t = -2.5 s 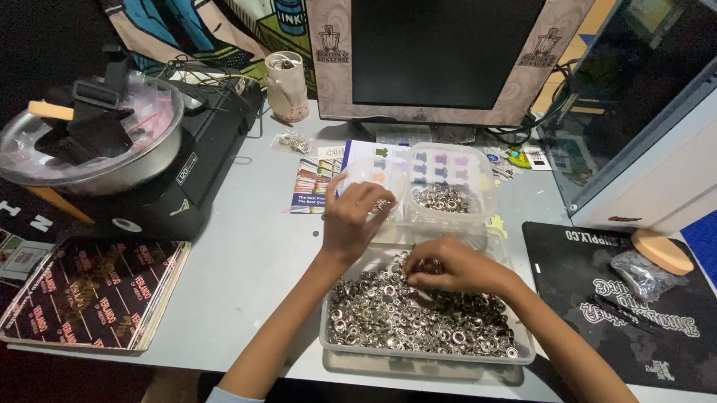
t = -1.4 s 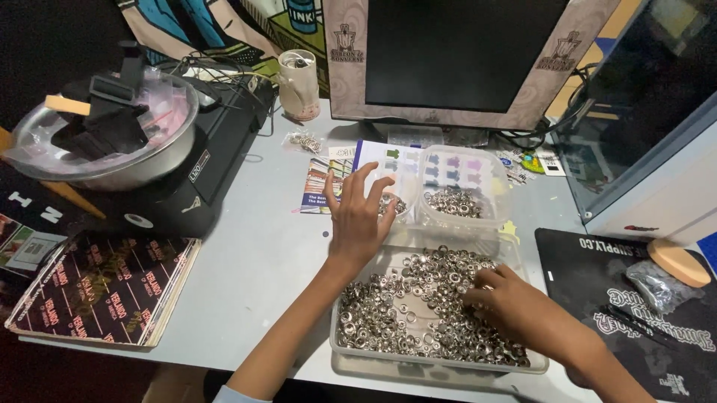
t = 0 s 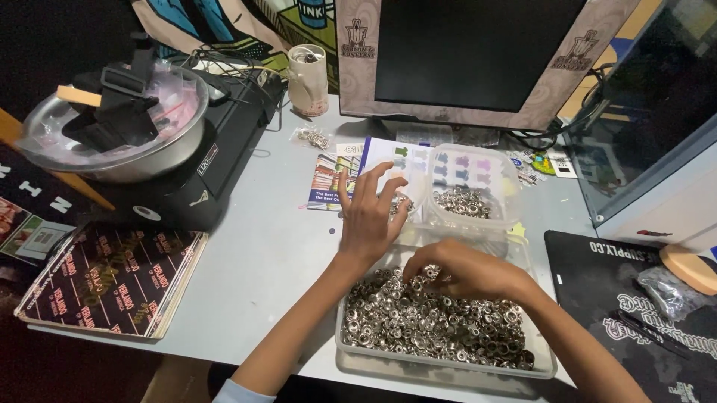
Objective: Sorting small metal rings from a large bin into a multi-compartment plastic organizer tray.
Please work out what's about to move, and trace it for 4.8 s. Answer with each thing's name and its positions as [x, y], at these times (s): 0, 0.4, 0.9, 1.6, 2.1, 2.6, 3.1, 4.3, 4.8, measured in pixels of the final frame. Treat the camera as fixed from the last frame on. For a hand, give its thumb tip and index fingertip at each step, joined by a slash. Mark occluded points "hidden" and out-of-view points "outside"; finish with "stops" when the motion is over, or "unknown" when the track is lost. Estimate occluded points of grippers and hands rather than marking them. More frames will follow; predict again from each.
small silver metal ring: hidden hidden [408, 240] [423, 206] [404, 187] hidden hidden hidden hidden
left hand: [406, 200]/[403, 186] [406, 200]/[404, 186] [418, 203]/[420, 197] [421, 208]/[420, 205] [399, 191]/[401, 186] [417, 201]/[415, 197] [424, 217]/[429, 212] stops
right hand: [428, 294]/[409, 283] [395, 308]/[389, 298] [410, 251]/[403, 239] [430, 227]/[431, 215] [428, 295]/[420, 280] [430, 231]/[428, 223] [440, 217]/[436, 217] [428, 293]/[427, 278] [430, 303]/[426, 286]

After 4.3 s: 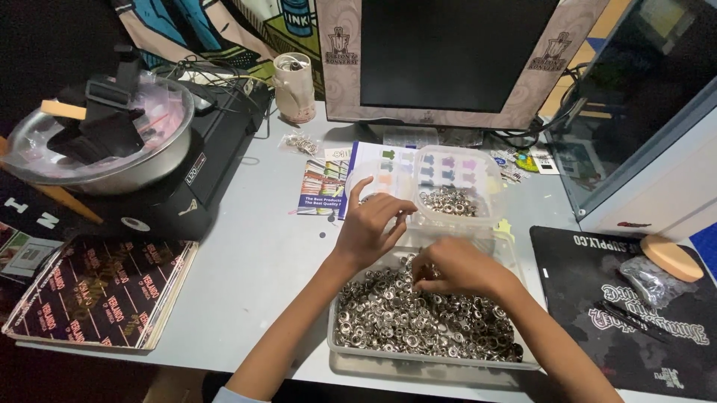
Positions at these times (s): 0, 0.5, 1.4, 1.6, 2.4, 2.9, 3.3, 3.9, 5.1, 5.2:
left hand: [407, 214]/[414, 210] [406, 217]/[417, 213] [418, 221]/[422, 209] [419, 221]/[423, 210] [414, 303]/[406, 268] [402, 371]/[378, 305] [414, 352]/[411, 289] [400, 281]/[404, 261] [415, 256]/[417, 249] [416, 259]/[419, 253]
right hand: [418, 292]/[416, 278] [420, 301]/[416, 285] [419, 235]/[417, 229] [426, 220]/[423, 215] [447, 288]/[435, 267] [456, 330]/[453, 305] [423, 327]/[417, 290] [439, 268]/[423, 264] [429, 292]/[420, 279] [436, 302]/[425, 287]

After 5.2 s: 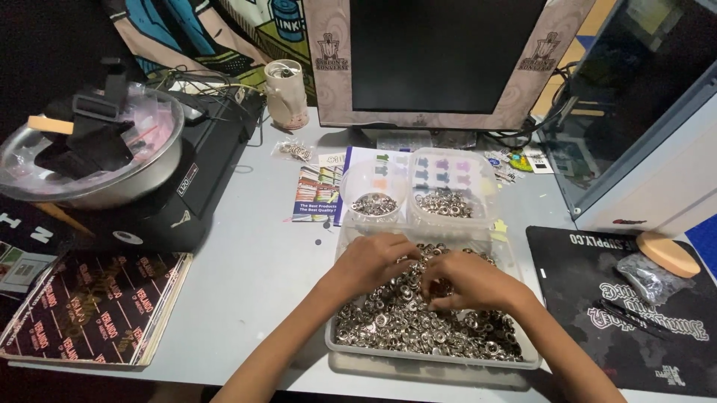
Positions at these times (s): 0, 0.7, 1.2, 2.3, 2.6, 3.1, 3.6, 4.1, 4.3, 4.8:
small silver metal ring: hidden hidden hidden hidden hidden [418, 270] [424, 264] [441, 238] hidden hidden
left hand: [412, 263]/[415, 257] [417, 264]/[419, 250] [414, 255]/[415, 249] [407, 295]/[408, 287] [398, 298]/[407, 292] [414, 272]/[412, 267] [417, 267]/[418, 260] [411, 277]/[414, 249] [408, 303]/[419, 269] [379, 261]/[391, 257]
right hand: [434, 306]/[422, 291] [422, 274]/[420, 268] [424, 264]/[425, 256] [431, 263]/[422, 254] [428, 284]/[414, 271] [422, 281]/[412, 267] [427, 271]/[423, 262] [446, 245]/[436, 236] [452, 231]/[452, 200] [430, 281]/[421, 267]

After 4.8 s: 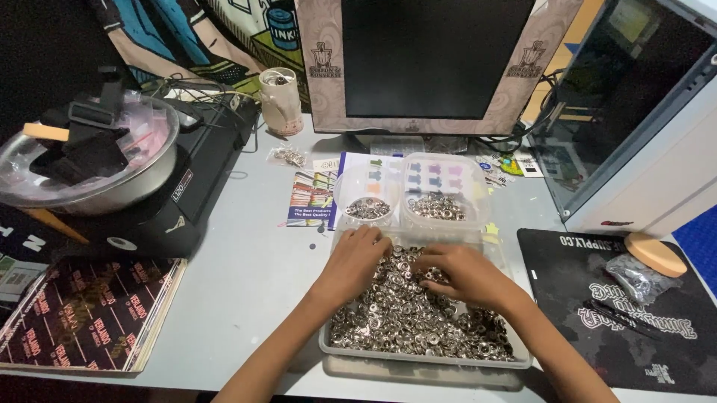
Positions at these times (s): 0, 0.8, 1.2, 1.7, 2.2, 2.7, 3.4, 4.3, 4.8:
left hand: [372, 263]/[385, 259] [391, 295]/[402, 284] [396, 296]/[404, 276] [401, 289]/[405, 275] [406, 278]/[411, 266] [400, 266]/[405, 263] [405, 288]/[410, 268] [368, 213]/[366, 198] [400, 247]/[404, 240]
right hand: [422, 282]/[413, 269] [422, 299]/[410, 286] [428, 297]/[416, 289] [426, 293]/[414, 289] [418, 271]/[412, 268] [424, 277]/[414, 268] [419, 283]/[407, 273] stops

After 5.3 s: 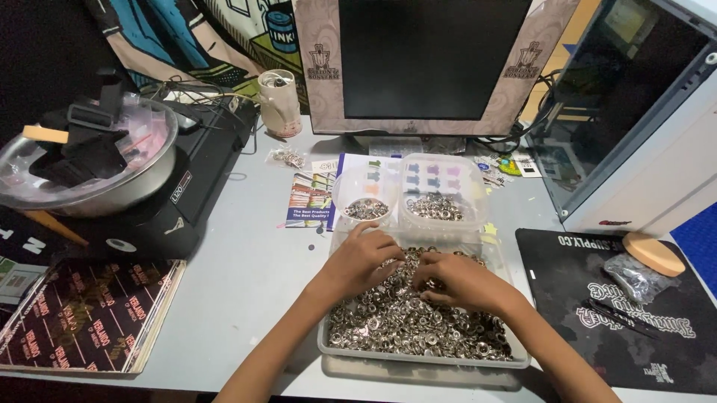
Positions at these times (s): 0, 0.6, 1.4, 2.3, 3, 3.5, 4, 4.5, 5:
small silver metal ring: hidden [407, 275] [401, 244] [373, 210] hidden hidden hidden hidden hidden
left hand: [398, 266]/[398, 260] [407, 282]/[403, 269] [398, 248]/[401, 238] [375, 222]/[378, 202] [419, 317]/[454, 296] unknown
right hand: [425, 297]/[412, 285] [412, 275]/[406, 272] [415, 273]/[399, 251] [426, 350]/[417, 335] [447, 283]/[426, 272] [434, 300]/[430, 294] [434, 298]/[415, 289] [437, 291]/[420, 279] [435, 295]/[417, 287]

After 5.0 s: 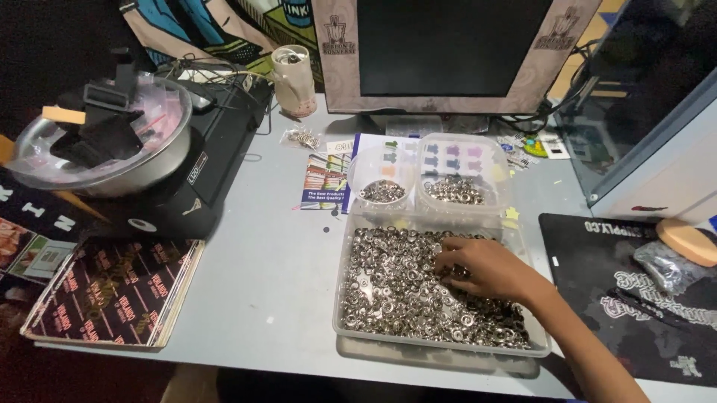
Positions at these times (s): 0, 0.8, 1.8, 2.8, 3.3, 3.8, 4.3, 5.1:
small silver metal ring: hidden [439, 244] [429, 246] [437, 248] [438, 241] [412, 216] [373, 183] hidden
right hand: [451, 280]/[433, 272] [442, 247]/[435, 241] [437, 256]/[431, 243] [440, 251]/[433, 241] [445, 244]/[437, 233] [443, 256]/[435, 245] [449, 269]/[435, 258] [446, 269]/[429, 247]

